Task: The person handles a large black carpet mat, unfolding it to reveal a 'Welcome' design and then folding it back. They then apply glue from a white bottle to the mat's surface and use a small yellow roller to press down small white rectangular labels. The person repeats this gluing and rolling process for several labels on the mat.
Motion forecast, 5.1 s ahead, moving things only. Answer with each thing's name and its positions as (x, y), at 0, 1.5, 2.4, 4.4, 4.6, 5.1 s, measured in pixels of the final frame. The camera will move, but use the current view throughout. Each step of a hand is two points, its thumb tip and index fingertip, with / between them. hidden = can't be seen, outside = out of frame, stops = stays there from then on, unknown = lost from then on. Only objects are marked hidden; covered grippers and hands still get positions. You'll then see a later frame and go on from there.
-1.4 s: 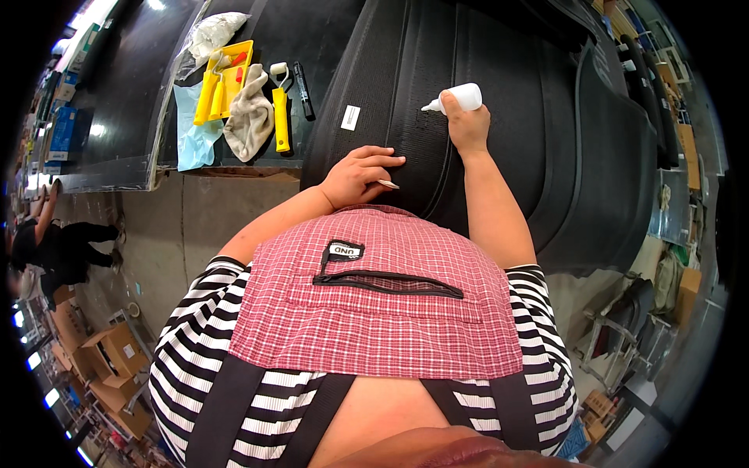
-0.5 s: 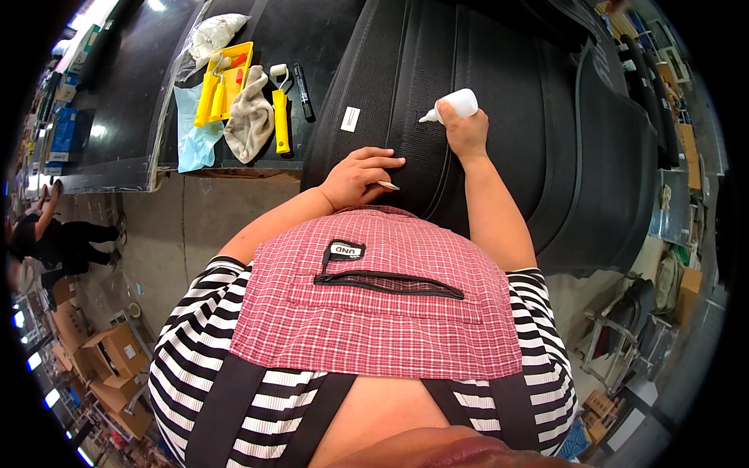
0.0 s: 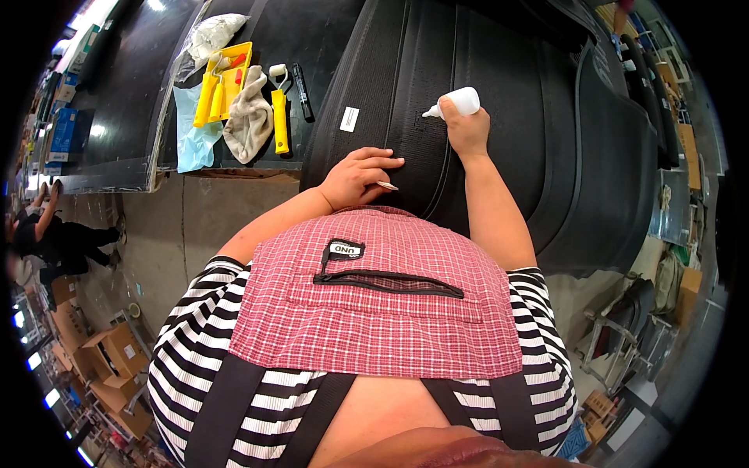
white glue bottle: (458, 103) (346, 48) (326, 52) stops
bunch of small white labels: (386, 185) (314, 175) (350, 141) (381, 167) (386, 167) (419, 169)
small white rectangular label: hidden hidden hidden (480, 139) (466, 139) (445, 132)
left hand: (386, 188)/(385, 184) (324, 177)/(328, 177) (369, 147)/(370, 145) (385, 162)/(389, 160) (390, 162)/(396, 163) (424, 171)/(425, 175)
right hand: (446, 99)/(447, 103) (344, 46)/(342, 51) (376, 136)/(376, 134) (484, 135)/(480, 125) (474, 134)/(471, 125) (455, 126)/(455, 124)

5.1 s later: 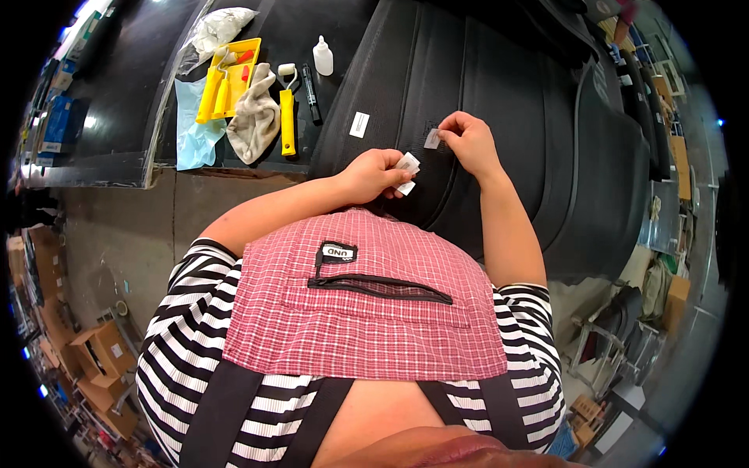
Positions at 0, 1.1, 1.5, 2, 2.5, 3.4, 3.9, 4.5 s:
bunch of small white labels: (406, 172) (425, 165) (427, 166) (408, 155) (314, 169) (369, 188) (317, 119) (406, 198)
small yellow-handled roller: (287, 113) (287, 113) (287, 113) (287, 113) (287, 113) (439, 176) (440, 179) (434, 173)
left hand: (411, 175)/(412, 179) (424, 167)/(415, 163) (424, 169)/(416, 163) (412, 155)/(413, 163) (315, 164)/(325, 172) (369, 189)/(375, 193) (317, 115)/(319, 114) (401, 200)/(403, 191)
right hand: (442, 132)/(442, 130) (435, 125)/(437, 125) (433, 121)/(440, 115) (449, 137)/(452, 138) (319, 134)/(320, 128) (428, 210)/(446, 174) (433, 208)/(446, 178) (430, 202)/(439, 172)

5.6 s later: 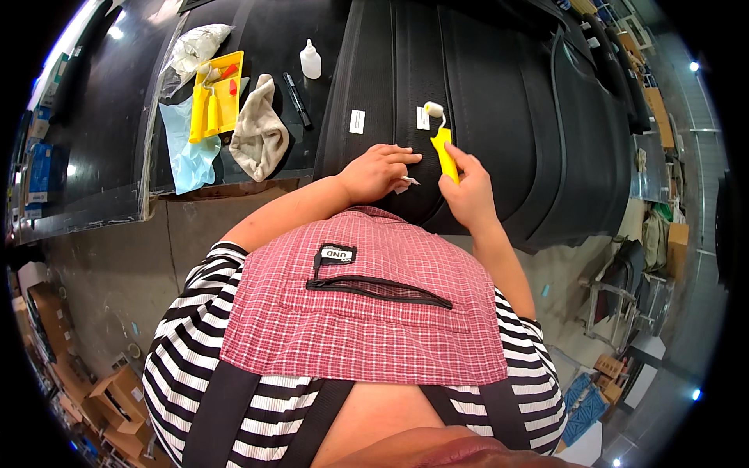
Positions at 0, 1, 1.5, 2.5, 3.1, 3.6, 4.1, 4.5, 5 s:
white glue bottle: (310, 61) (310, 61) (310, 61) (310, 61) (310, 61) (361, 33) (528, 116) (506, 118) (520, 116)
bunch of small white labels: (407, 183) (405, 183) (403, 183) (420, 164) (389, 183) (371, 206) (452, 169) (446, 172) (450, 176)
small yellow-handled roller: (445, 149) (439, 175) (435, 150) (406, 145) (366, 163) (347, 193) (441, 142) stops
left hand: (401, 181)/(409, 175) (400, 182)/(406, 178) (398, 180)/(406, 176) (424, 168)/(427, 171) (393, 184)/(394, 189) (378, 204)/(382, 204) (455, 172)/(455, 172) (447, 175)/(451, 173) (450, 178)/(455, 177)
right hand: (447, 175)/(449, 147) (441, 203)/(443, 171) (435, 175)/(438, 148) (414, 201)/(425, 178) (330, 77)/(337, 51) (363, 37)/(356, 31) (524, 108)/(520, 106) (486, 117)/(499, 113) (516, 107)/(507, 113)

